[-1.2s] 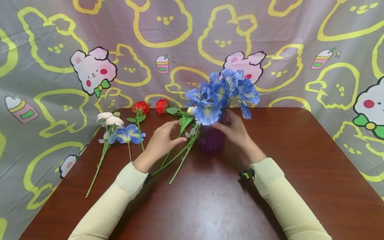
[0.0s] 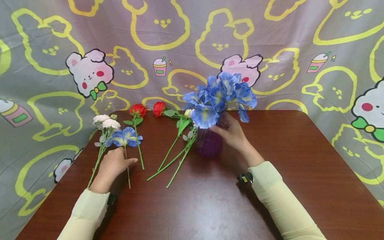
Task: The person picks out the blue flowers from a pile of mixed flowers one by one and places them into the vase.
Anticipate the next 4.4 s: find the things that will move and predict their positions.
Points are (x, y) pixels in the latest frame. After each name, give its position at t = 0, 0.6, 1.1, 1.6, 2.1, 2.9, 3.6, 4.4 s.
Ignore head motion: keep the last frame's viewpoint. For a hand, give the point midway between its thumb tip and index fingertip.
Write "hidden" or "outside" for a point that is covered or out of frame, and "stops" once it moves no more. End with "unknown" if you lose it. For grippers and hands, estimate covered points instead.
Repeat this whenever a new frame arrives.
blue iris flower: (124, 139) (124, 139) (124, 139) (126, 137) (126, 137) (125, 123) (131, 110) (142, 95)
left hand: (130, 161) (127, 171) (128, 172) (126, 169) (125, 169) (126, 162) (134, 148) (150, 139)

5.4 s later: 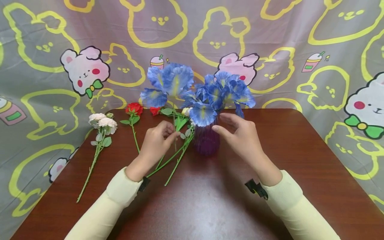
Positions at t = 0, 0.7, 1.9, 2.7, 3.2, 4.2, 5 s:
blue iris flower: (170, 85) (205, 96) (221, 94) (237, 88) (249, 82) (291, 60) (320, 52)
left hand: (176, 133) (198, 140) (213, 145) (208, 142) (199, 134) (204, 125) (203, 127)
right hand: (216, 122) (204, 125) (213, 124) (224, 118) (233, 111) (255, 93) (269, 79)

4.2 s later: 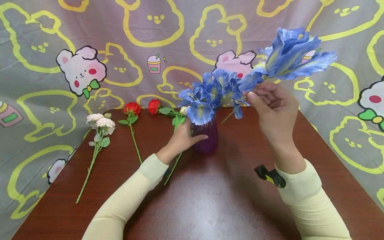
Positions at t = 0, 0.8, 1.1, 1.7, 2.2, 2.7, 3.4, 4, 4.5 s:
blue iris flower: (286, 59) (315, 50) (296, 55) (260, 68) (248, 79) (239, 92) (237, 100) (235, 100) (219, 105)
right hand: (252, 91) (265, 78) (253, 82) (231, 91) (225, 96) (221, 99) (223, 102) (227, 111) (231, 115)

